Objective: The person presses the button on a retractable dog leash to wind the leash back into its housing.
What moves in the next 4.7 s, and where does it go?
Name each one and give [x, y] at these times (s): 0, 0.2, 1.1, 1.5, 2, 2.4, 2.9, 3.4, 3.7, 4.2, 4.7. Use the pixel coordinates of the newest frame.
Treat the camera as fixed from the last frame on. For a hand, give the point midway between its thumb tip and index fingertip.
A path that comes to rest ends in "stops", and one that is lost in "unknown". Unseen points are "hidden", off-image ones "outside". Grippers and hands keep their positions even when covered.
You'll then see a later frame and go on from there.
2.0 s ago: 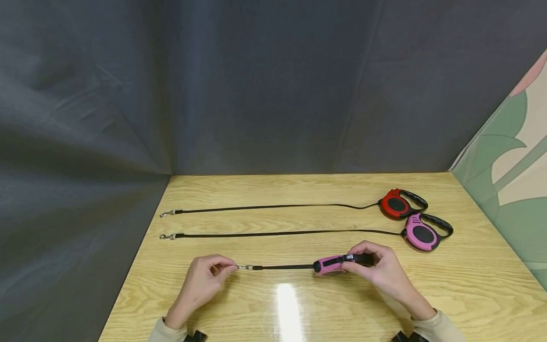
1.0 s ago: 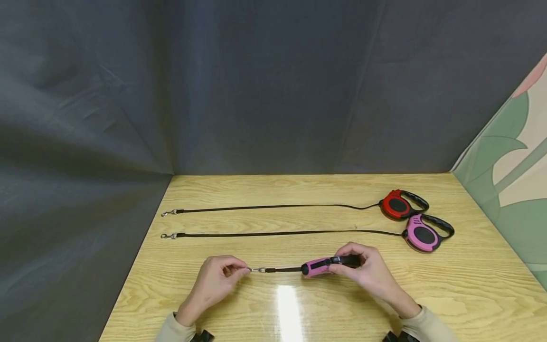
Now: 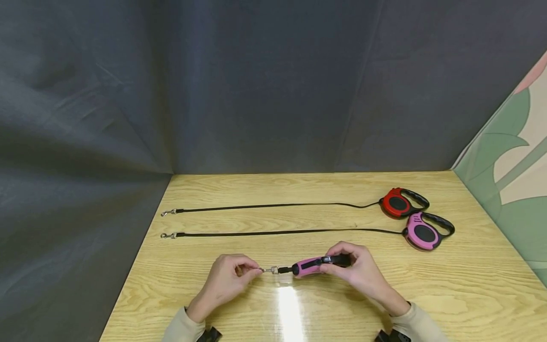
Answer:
pink retractable dog leash: [313, 266] [312, 266] [306, 266] [299, 265] [295, 261] stops
left hand: [268, 272] [270, 272] [276, 271] [294, 270] [285, 269] [283, 263] [284, 265] [265, 257] [240, 244] [203, 235] [186, 232]
right hand: [329, 263] [327, 263] [326, 257] [320, 254] [319, 249] [319, 249] [319, 252] [339, 242] [368, 229] [408, 217] [433, 216]

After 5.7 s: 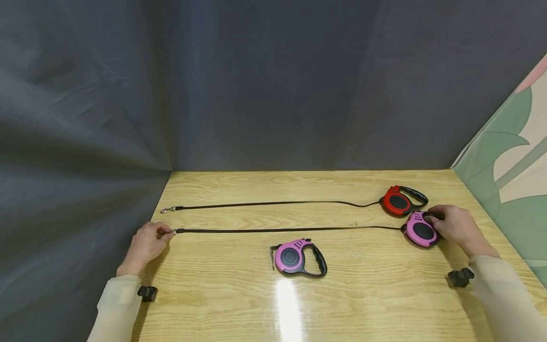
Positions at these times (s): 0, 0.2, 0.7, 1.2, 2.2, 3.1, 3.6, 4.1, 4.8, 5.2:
pink retractable dog leash: [423, 230] [422, 229] [424, 227] [427, 222] [434, 226] [440, 223] [442, 224] [443, 226] [430, 224] [427, 224]
left hand: [178, 235] [177, 237] [175, 242] [175, 240] [164, 230] [165, 228] [167, 229] [165, 229] [169, 228] [170, 229]
right hand: [435, 215] [438, 217] [445, 213] [451, 207] [457, 215] [461, 217] [462, 219] [464, 216] [452, 214] [448, 215]

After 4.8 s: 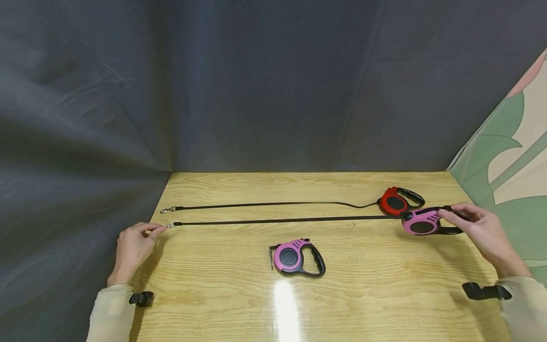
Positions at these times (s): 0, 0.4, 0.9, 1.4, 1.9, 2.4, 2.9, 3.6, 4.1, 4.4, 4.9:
pink retractable dog leash: [424, 222] [421, 223] [417, 223] [413, 224] [409, 224] [405, 223] [400, 222] [397, 223] [392, 224] [389, 223] [387, 223]
left hand: [169, 228] [170, 229] [171, 228] [171, 230] [172, 230] [173, 230] [174, 229] [175, 229] [178, 231] stops
right hand: [447, 215] [443, 215] [440, 215] [436, 215] [432, 215] [427, 215] [421, 214] [418, 214] [414, 216] [411, 215] [409, 214]

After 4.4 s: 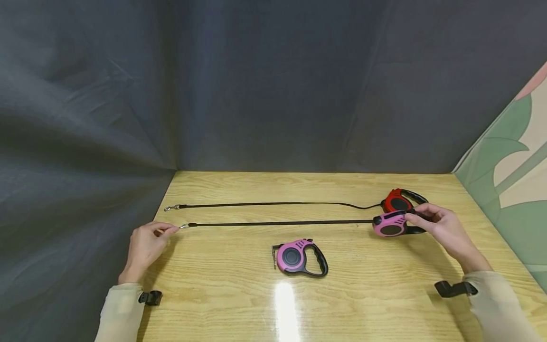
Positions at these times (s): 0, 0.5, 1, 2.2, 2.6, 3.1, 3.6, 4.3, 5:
pink retractable dog leash: [393, 224] [391, 224] [389, 223] [385, 222] [382, 222] [380, 223] [378, 222] [375, 222] [369, 222]
left hand: [182, 229] [183, 229] [186, 228] [190, 228] [193, 227] [193, 228] [194, 228] [199, 227] [203, 227]
right hand: [415, 217] [413, 216] [410, 215] [406, 214] [404, 213] [402, 213] [399, 213] [396, 214] [389, 213]

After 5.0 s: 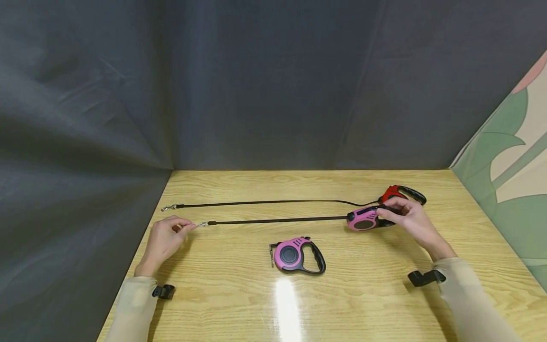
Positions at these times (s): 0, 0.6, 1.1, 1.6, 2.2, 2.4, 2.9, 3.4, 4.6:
pink retractable dog leash: [366, 219] [363, 219] [361, 219] [360, 219] [357, 220] [355, 221] [352, 221] [350, 222] [345, 221]
left hand: [201, 226] [203, 226] [205, 226] [206, 226] [207, 227] [209, 228] [211, 228] [212, 229] [218, 228]
right hand: [386, 210] [383, 210] [381, 209] [380, 209] [376, 211] [374, 212] [371, 212] [368, 213] [363, 213]

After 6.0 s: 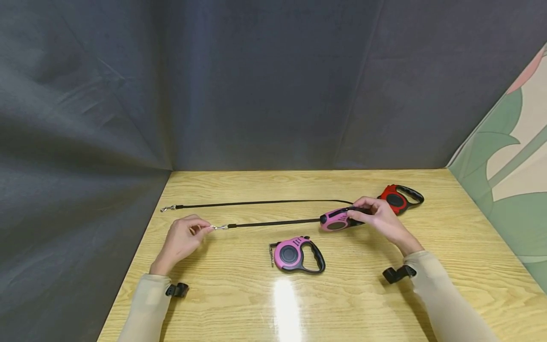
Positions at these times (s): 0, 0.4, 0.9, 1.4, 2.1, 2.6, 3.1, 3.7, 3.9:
pink retractable dog leash: [338, 220] [336, 221] [335, 221] [332, 221] [325, 223] [312, 223] [296, 223] [282, 223] [280, 224]
left hand: [219, 229] [221, 229] [225, 229] [231, 231] [238, 232] [247, 231] [260, 231] [274, 221] [273, 220]
right hand: [355, 212] [354, 212] [351, 212] [349, 212] [342, 214] [328, 215] [311, 216] [301, 209] [300, 209]

